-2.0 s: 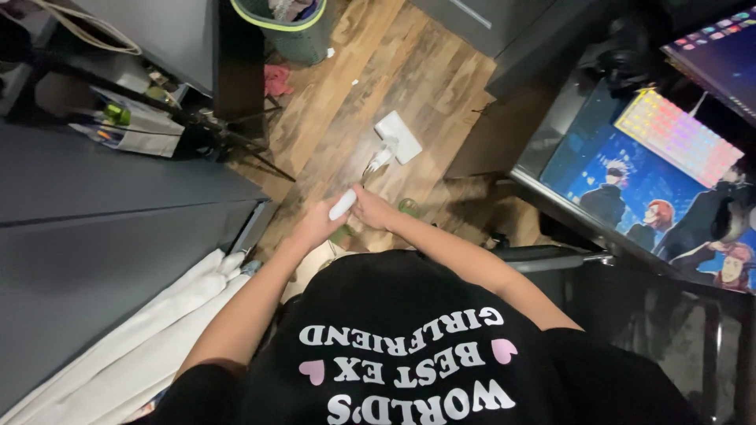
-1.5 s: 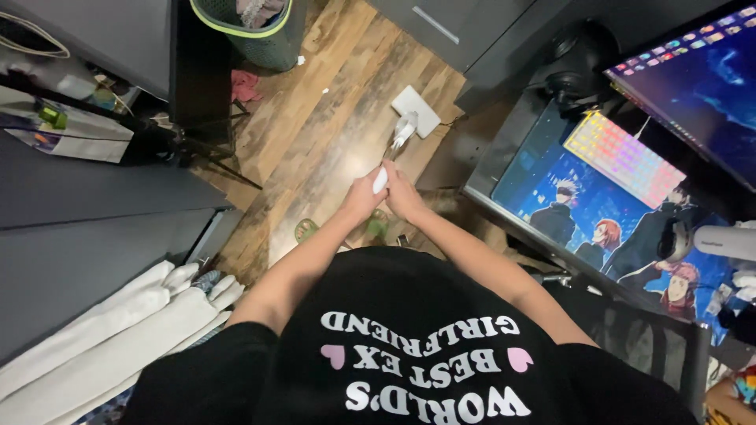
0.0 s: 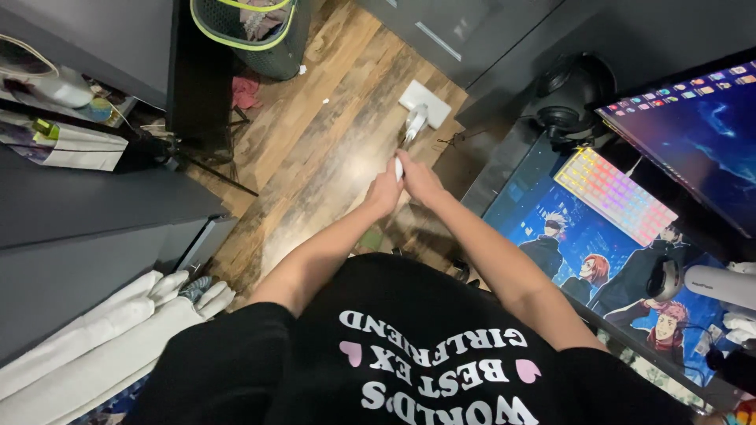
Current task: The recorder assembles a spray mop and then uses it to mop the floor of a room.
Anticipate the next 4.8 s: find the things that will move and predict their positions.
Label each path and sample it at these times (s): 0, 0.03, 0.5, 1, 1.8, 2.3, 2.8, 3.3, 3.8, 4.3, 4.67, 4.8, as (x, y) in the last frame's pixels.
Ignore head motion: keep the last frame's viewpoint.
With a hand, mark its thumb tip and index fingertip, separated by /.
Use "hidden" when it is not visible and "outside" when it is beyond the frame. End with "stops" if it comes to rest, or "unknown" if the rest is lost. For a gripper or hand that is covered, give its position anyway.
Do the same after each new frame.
white corded stick mop: (413, 125) (416, 122) (388, 140) (285, 167) (270, 116) (245, 152) (277, 110) (302, 103) (323, 119) (293, 60) (277, 25) (277, 23)
left hand: (402, 179)/(394, 160) (403, 178)/(395, 159) (370, 187)/(358, 167) (273, 230)/(266, 213) (272, 193)/(258, 172) (243, 225)/(241, 214) (297, 181)/(292, 168) (322, 160)/(329, 152) (339, 153)/(345, 146) (342, 127)/(346, 111) (333, 113)/(335, 97) (328, 110)/(330, 93)
right hand: (402, 173)/(397, 152) (404, 173)/(398, 151) (368, 176)/(359, 162) (272, 219)/(258, 209) (272, 192)/(254, 165) (233, 223)/(217, 198) (287, 169)/(289, 157) (341, 150)/(356, 162) (388, 146)/(401, 142) (364, 57)/(379, 43) outside outside

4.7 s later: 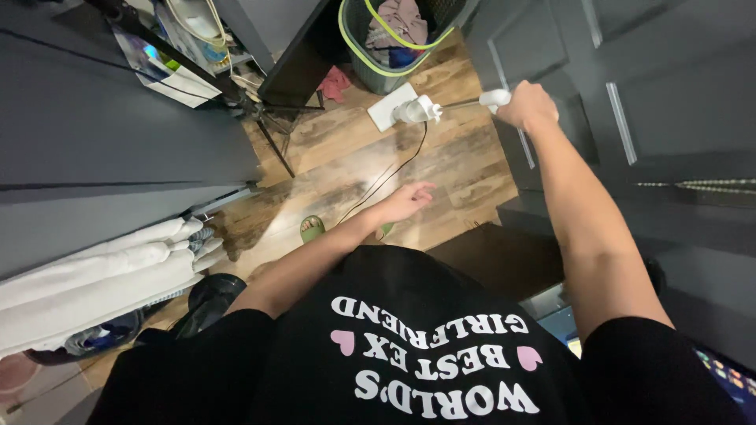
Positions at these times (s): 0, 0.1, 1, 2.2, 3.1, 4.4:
white corded stick mop: (428, 110) (429, 109) (461, 122) (445, 120) (380, 18) (390, 7)
gray laundry basket with green trim: (393, 35) (393, 35) (393, 35) (393, 35) outside (371, 29)
left hand: (428, 202)/(435, 187) (427, 198)/(434, 183) (435, 197)/(443, 183) (445, 159)/(452, 145) (381, 60)/(383, 54) (358, 116)/(359, 116)
right hand: (493, 113)/(515, 104) (493, 110)/(518, 105) (516, 153)/(530, 157) (450, 171)/(452, 179) outside/(389, 3) (443, 23)/(437, 30)

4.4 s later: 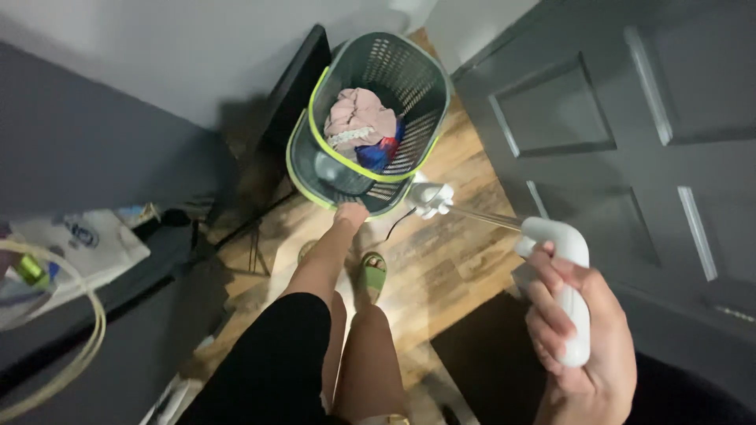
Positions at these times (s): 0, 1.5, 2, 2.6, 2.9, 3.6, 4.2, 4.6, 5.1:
white corded stick mop: (443, 203) (444, 174) (463, 281) (500, 233) (522, 166) (574, 117) (549, 90) (525, 96) (529, 116)
gray laundry basket with green trim: (367, 124) (334, 260) stops
left hand: (357, 216)/(358, 212) (368, 360)/(371, 335) (423, 411)/(418, 374) (543, 402)/(531, 356) (567, 338)/(553, 293) (555, 327)/(540, 278) (532, 328)/(516, 280) (526, 314)/(509, 270) (548, 305)/(533, 251)
right hand: (561, 261)/(545, 263) (529, 279)/(533, 270) (512, 386)/(521, 386) (512, 298)/(517, 301) (546, 233)/(550, 235) (699, 200)/(691, 181) (663, 171)/(663, 150) (632, 158)/(633, 144) (609, 167)/(605, 176)

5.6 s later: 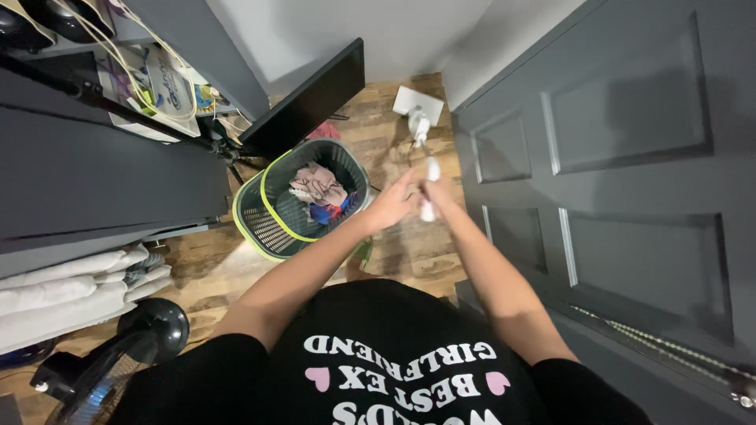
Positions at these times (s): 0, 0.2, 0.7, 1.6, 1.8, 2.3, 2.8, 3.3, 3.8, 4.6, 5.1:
white corded stick mop: (419, 132) (403, 136) (403, 134) (394, 174) (399, 159) (418, 134) (425, 156) (406, 208) (375, 259) (380, 235) (390, 226)
left hand: (414, 195)/(417, 168) (408, 187)/(403, 166) (388, 194)/(391, 167) (407, 254)/(406, 229) (414, 222)/(417, 211) (430, 199)/(429, 180) (433, 229)/(434, 210) (408, 284)/(412, 264) (368, 310)/(375, 293) (366, 260)/(371, 257) (368, 254)/(365, 251)
right hand: (420, 181)/(418, 182) (393, 169)/(387, 171) (397, 163)/(384, 172) (404, 198)/(408, 223) (405, 175)/(410, 201) (436, 153)/(444, 175) (446, 215)/(455, 236) (412, 267)/(416, 288) (366, 313)/(357, 327) (368, 253)/(353, 256) (373, 241)/(362, 250)

